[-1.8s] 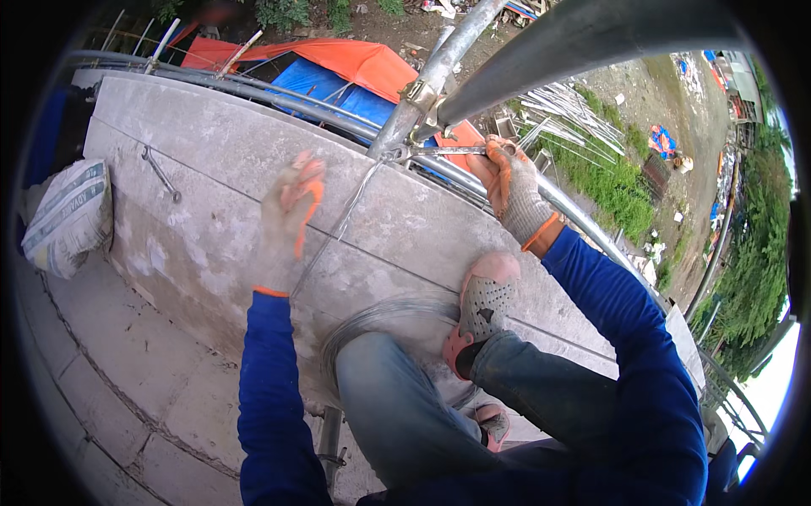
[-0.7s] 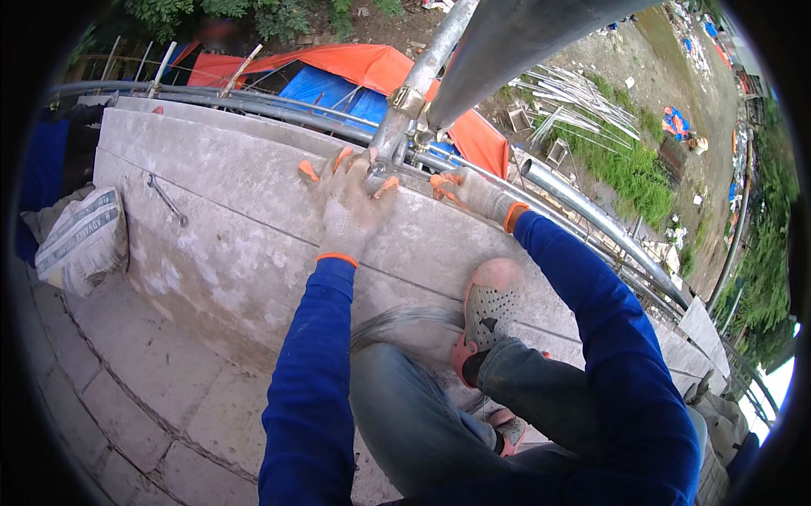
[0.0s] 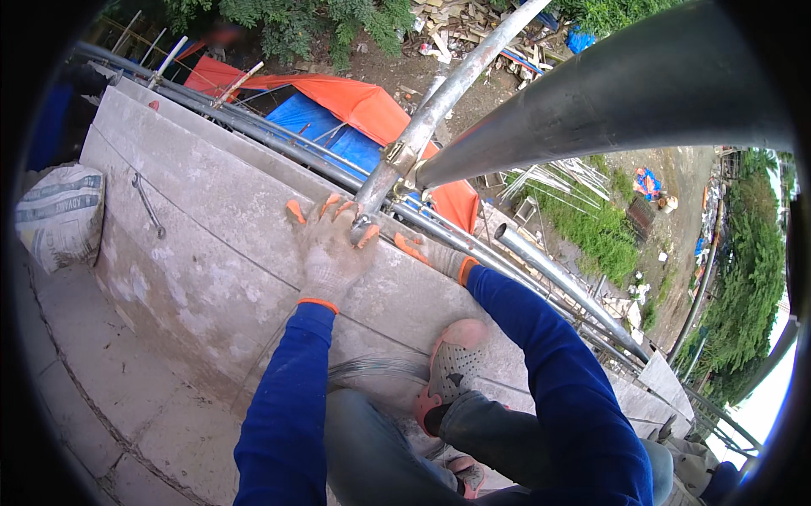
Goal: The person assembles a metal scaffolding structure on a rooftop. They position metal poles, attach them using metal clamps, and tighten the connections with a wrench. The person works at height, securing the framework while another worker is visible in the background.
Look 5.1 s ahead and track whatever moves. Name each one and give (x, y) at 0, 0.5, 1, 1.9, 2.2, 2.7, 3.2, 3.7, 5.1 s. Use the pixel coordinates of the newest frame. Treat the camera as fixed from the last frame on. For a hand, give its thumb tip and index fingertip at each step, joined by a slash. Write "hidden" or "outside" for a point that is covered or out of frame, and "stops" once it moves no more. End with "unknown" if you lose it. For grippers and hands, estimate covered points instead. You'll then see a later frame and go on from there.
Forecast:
steel spud wrench with pointed handle: (390, 237) (399, 240) (383, 225) (381, 218) (376, 223) (391, 222) (388, 223) hidden (348, 186)
left hand: (368, 230)/(354, 209) (372, 231)/(353, 206) (369, 233)/(352, 206) (336, 263)/(327, 258) (319, 198)/(315, 189) (349, 260)/(336, 210) (348, 239)/(332, 195) (351, 238)/(332, 198) (362, 234)/(342, 204)
right hand: (396, 241)/(394, 241) (419, 255)/(422, 250) (409, 225)/(414, 225) (413, 223)/(422, 221) (406, 222)/(411, 217) (409, 222)/(403, 218) (398, 212)/(394, 188) (284, 149)/(286, 139) (302, 134)/(309, 131)

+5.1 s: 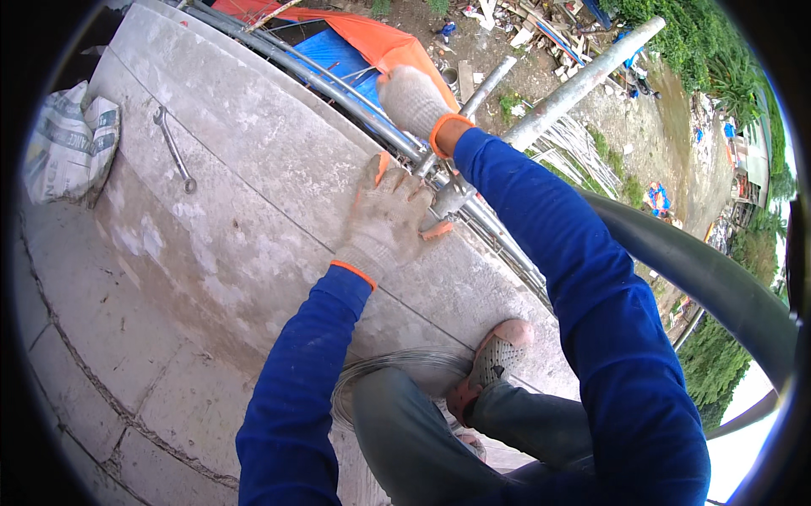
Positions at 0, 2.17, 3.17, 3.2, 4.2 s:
steel spud wrench with pointed handle: (424, 162) (462, 218) (477, 231) (481, 233) (491, 225)
right hand: (384, 92)/(390, 90) (473, 240)/(468, 233) (491, 251)/(487, 239) (491, 251)/(487, 240) (507, 240)/(508, 232)

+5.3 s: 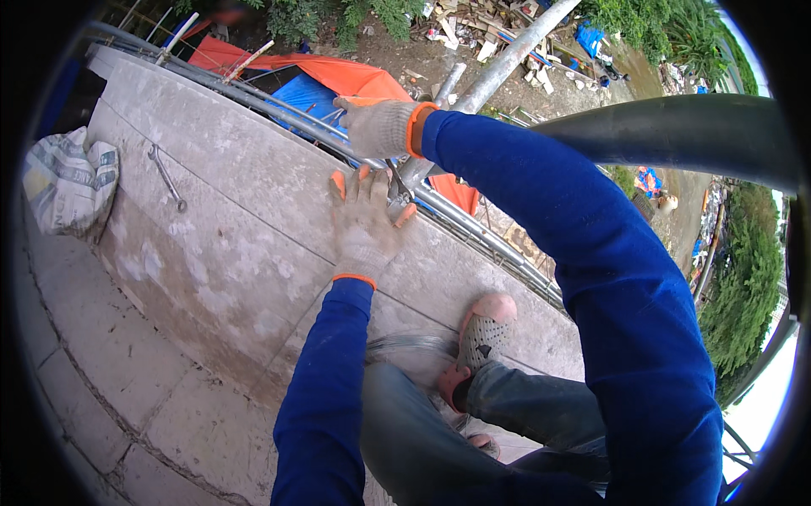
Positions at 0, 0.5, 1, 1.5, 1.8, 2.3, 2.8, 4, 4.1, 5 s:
steel spud wrench with pointed handle: (390, 171) (394, 177) (397, 182) (422, 183) (441, 184) (420, 210) (415, 212) (437, 210) (435, 201) (409, 173)
left hand: (408, 206)/(381, 169) (416, 210)/(393, 177) (416, 216)/(395, 187) (410, 205)/(389, 174) (393, 205)/(386, 179) (386, 204)/(383, 182) (389, 201)/(387, 181) (398, 200)/(390, 172) stops
right hand: (376, 139)/(376, 139) (361, 163)/(359, 163) (385, 164)/(385, 162) (365, 126)/(383, 136) (450, 200)/(436, 209) (441, 226)/(427, 221) (439, 230)/(429, 224) (445, 222)/(444, 218) (444, 215)/(449, 212) (426, 141)/(423, 138)

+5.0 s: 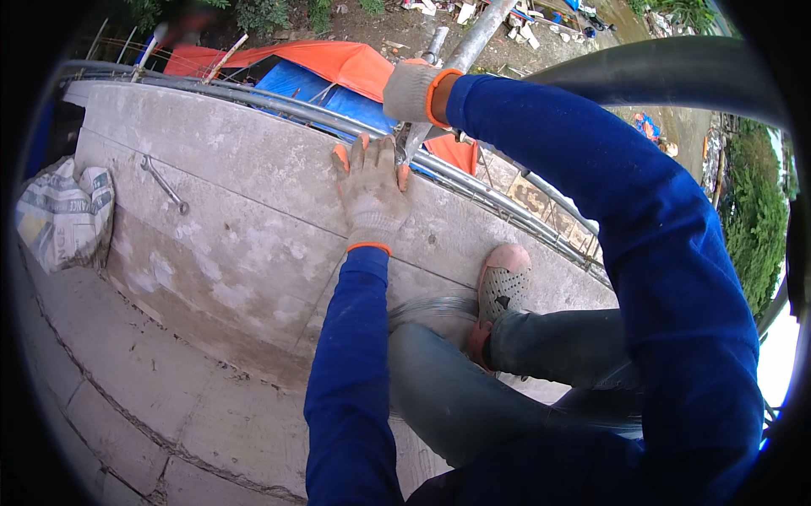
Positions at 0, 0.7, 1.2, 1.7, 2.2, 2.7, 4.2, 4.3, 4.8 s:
steel spud wrench with pointed handle: (403, 137) (433, 155) (426, 163) (418, 166) (405, 163) hidden (430, 162) (419, 164) (415, 162)
left hand: (401, 167)/(386, 137) (390, 168)/(379, 146) (384, 168)/(377, 144) (381, 168)/(378, 146) (383, 169)/(379, 154) (382, 180)/(374, 179) (384, 167)/(379, 150) stops
right hand: (414, 104)/(411, 101) (459, 180)/(444, 181) (453, 173)/(451, 167) (444, 185)/(442, 177) (429, 177)/(429, 172) (401, 159)/(400, 153) (455, 185)/(451, 179) (444, 186)/(440, 181) (439, 183)/(439, 172)

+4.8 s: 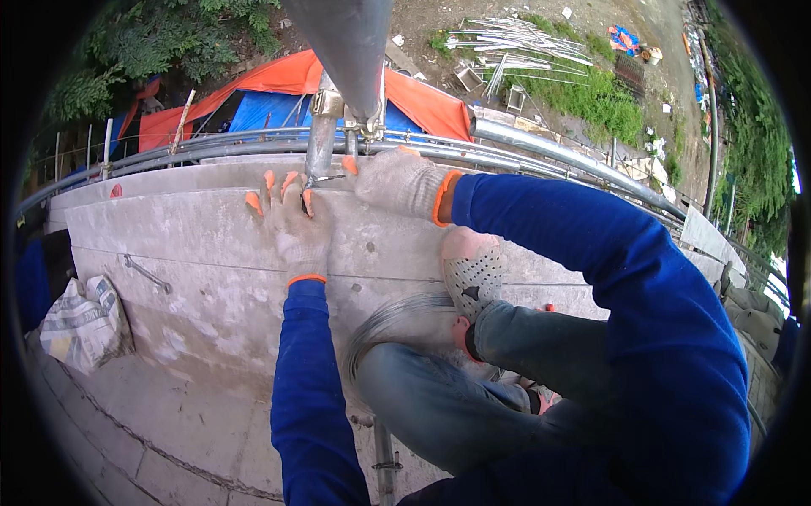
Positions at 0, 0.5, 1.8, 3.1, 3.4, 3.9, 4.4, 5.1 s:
steel spud wrench with pointed handle: (337, 176) (335, 176) (363, 178) hidden hidden (308, 174) (313, 154) (331, 116)
left hand: (308, 193)/(299, 180) (322, 194)/(308, 178) (356, 184)/(324, 174) (327, 177)/(321, 160) (304, 174)/(303, 159) (277, 212)/(243, 195) unknown
right hand: (370, 187)/(367, 174) (373, 203)/(370, 197) (387, 172)/(366, 169) (291, 239)/(276, 231) (247, 230)/(248, 220) (238, 187)/(243, 180) (238, 167)/(249, 160) (279, 114)/(268, 118)

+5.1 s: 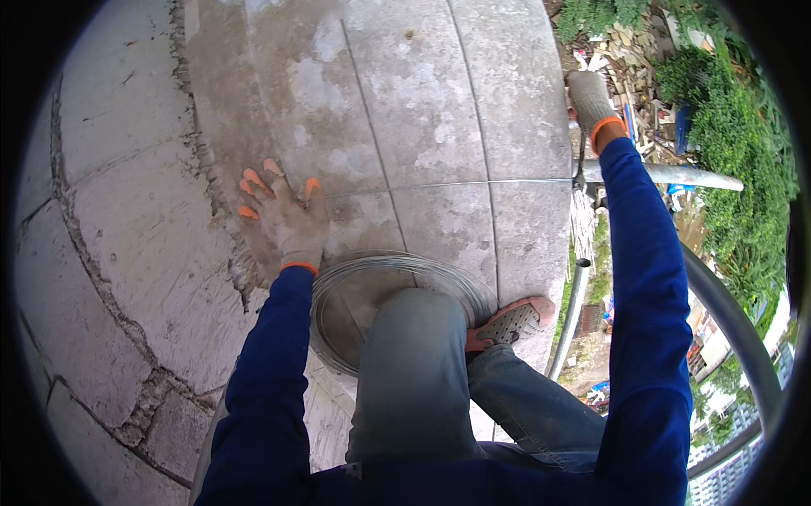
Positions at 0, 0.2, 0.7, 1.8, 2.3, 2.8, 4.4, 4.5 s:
steel spud wrench with pointed handle: (582, 154) (580, 146) (640, 149) hidden hidden hidden (752, 407) (752, 408)
coil of steel wire: (399, 316) (399, 316) (399, 316) (399, 316) (396, 304) (409, 313) (407, 378) (405, 386)
left hand: (311, 185)/(266, 164) (309, 188)/(262, 169) (314, 198)/(268, 184) (344, 286)/(327, 231) (324, 261)/(317, 223) (341, 290)/(325, 269) (325, 350)/(328, 343) (323, 358)/(327, 350)
right hand: (579, 103)/(572, 89) (559, 99)/(560, 95) (634, 46)/(624, 56) unknown

